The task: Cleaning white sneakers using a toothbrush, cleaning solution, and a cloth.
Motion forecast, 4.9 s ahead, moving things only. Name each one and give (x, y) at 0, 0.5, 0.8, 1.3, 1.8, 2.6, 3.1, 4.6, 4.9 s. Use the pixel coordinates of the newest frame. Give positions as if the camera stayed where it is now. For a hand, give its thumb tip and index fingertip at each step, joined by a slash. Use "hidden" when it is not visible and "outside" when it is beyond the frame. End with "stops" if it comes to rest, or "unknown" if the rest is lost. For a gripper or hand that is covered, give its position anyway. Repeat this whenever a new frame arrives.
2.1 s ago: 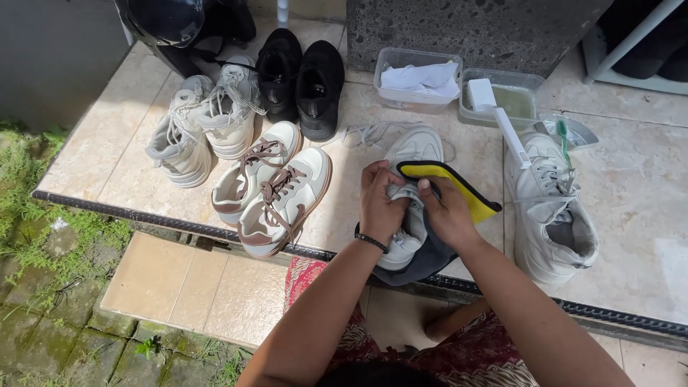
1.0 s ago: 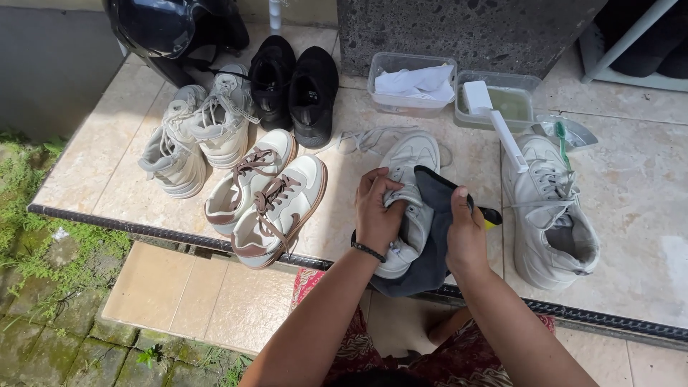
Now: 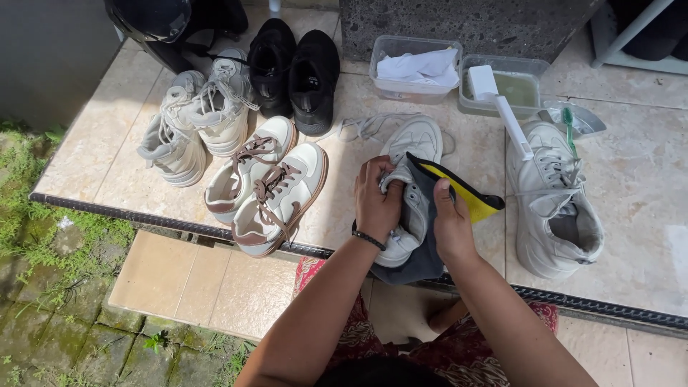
left hand: (399, 177)/(390, 174) (399, 174)/(390, 173) (398, 177)/(391, 173) (396, 181)/(389, 174) (399, 178)/(391, 174) (392, 170)/(385, 170) (388, 170)/(386, 154) (395, 179)/(387, 177) (396, 180)/(387, 178)
right hand: (442, 176)/(434, 171) (481, 178)/(481, 181) (425, 164)/(435, 158) (420, 176)/(410, 158) (424, 159)/(431, 155) (443, 167)/(440, 168) (447, 174)/(443, 171) (448, 169)/(419, 159) (422, 176)/(390, 180)

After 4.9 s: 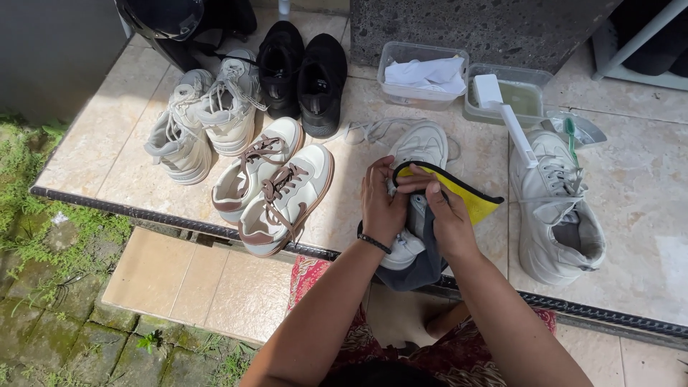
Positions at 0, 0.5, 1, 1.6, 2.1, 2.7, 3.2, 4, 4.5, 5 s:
grey and yellow cloth: (441, 220) (440, 221) (437, 223) (435, 224) (446, 228) (443, 229) (444, 232) (445, 230) (461, 234) (463, 238)
left hand: (404, 183)/(395, 180) (409, 189)/(389, 175) (409, 186)/(389, 175) (403, 187)/(394, 180) (403, 186)/(397, 180) (405, 185)/(401, 179) (397, 182)/(409, 172) (400, 197)/(414, 163) (417, 206)/(423, 173) (444, 203)/(437, 178)
right hand: (433, 179)/(400, 182) (406, 195)/(401, 187) (417, 187)/(417, 178) (421, 194)/(421, 181) (479, 183)/(469, 176) (437, 210)/(456, 179) (444, 198)/(462, 195) (445, 200)/(448, 181) (509, 199)/(496, 189) (617, 152)/(622, 144)

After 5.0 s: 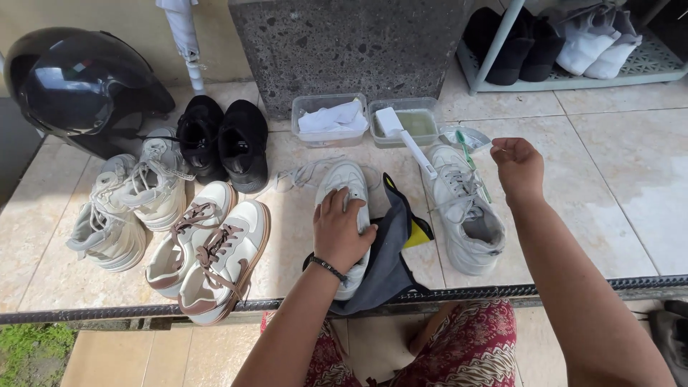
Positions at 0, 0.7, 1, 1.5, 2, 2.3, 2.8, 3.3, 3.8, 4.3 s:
white sneaker without laces: (344, 224) (343, 222) (343, 223) (344, 224) (344, 225) (348, 225) (345, 220) (352, 216) (347, 214) (354, 213)
green toothbrush: (470, 159) (471, 164) (488, 147) (385, 159) (371, 180) (374, 179) (379, 179) (382, 179) (380, 176) (381, 154)
left hand: (372, 226)/(361, 205) (369, 228)/(362, 209) (373, 228)/(362, 208) (374, 231)/(365, 209) (372, 231)/(365, 212) (374, 242)/(343, 211) (340, 231)/(324, 201) (348, 233)/(331, 192) (360, 227)/(334, 189) (372, 223)/(351, 186)
right hand: (494, 152)/(495, 144) (474, 174)/(477, 174) (490, 154)/(494, 158) (390, 176)/(390, 179) (380, 196)/(379, 196) (385, 194)/(383, 189) (385, 193)/(387, 187) (389, 191)/(388, 187) (386, 192)/(386, 185) (387, 175)/(389, 161)

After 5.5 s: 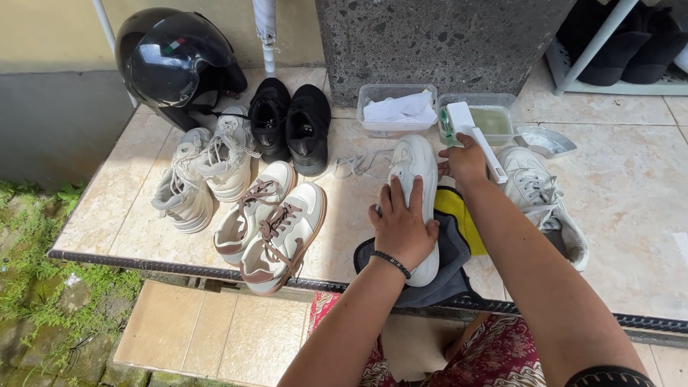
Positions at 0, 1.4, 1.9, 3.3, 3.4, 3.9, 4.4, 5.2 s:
green toothbrush: (449, 132) (442, 168) (437, 171) (436, 168) (436, 168) (437, 160) (440, 184) (435, 154)
left hand: (434, 223)/(417, 179) (434, 222)/(415, 178) (433, 222)/(414, 178) (442, 232)/(411, 176) stops
right hand: (450, 149)/(460, 139) (457, 191)/(449, 172) (452, 196)/(445, 177) (452, 189)/(443, 172) (453, 189)/(445, 171) (455, 176)/(446, 161) (461, 209)/(451, 193) (460, 171)/(444, 158)

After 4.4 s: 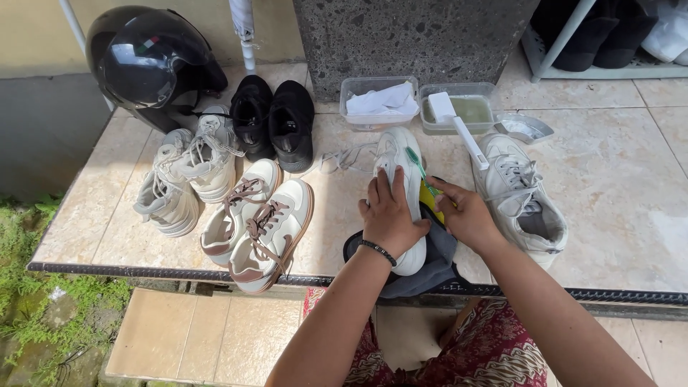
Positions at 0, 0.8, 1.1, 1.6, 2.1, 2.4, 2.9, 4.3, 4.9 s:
green toothbrush: (423, 174) (416, 144) (413, 142) (418, 148) (424, 178) (423, 163) (420, 162) (427, 184) (422, 180)
right hand: (445, 197)/(434, 182) (442, 160)/(426, 148) (439, 156)/(423, 143) (440, 167)/(426, 151) (442, 200)/(432, 183) (438, 186)/(430, 168) (435, 184)/(429, 166) (437, 208)/(434, 187) (434, 207)/(431, 186)

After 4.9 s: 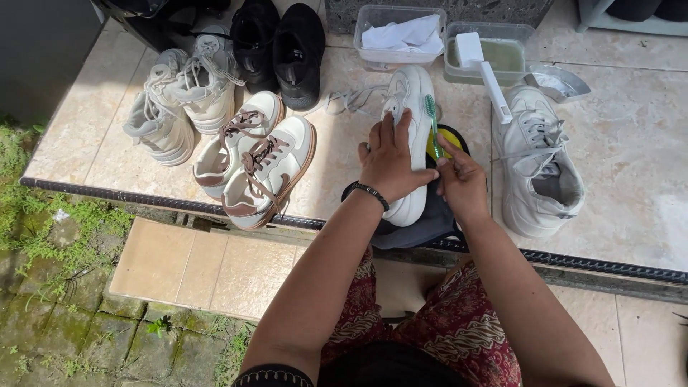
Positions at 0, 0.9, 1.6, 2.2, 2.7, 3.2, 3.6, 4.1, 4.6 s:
green toothbrush: (434, 129) (431, 162) (433, 148) (432, 149) (434, 128) (435, 135) (436, 177) (450, 152) (430, 171)
left hand: (434, 174)/(406, 111) (443, 190)/(404, 113) (444, 186)/(405, 111) (440, 184)/(403, 113) (443, 185)/(401, 114) (446, 182)/(405, 113) (444, 149)/(411, 116) (405, 102)/(397, 75) (405, 104)/(398, 75)
right hand: (444, 159)/(443, 137) (442, 193)/(438, 172) (446, 175)/(443, 155) (445, 178)/(442, 158) (444, 158)/(441, 138) (443, 168)/(441, 146) (446, 204)/(442, 182) (459, 182)/(458, 159) (440, 202)/(438, 180)

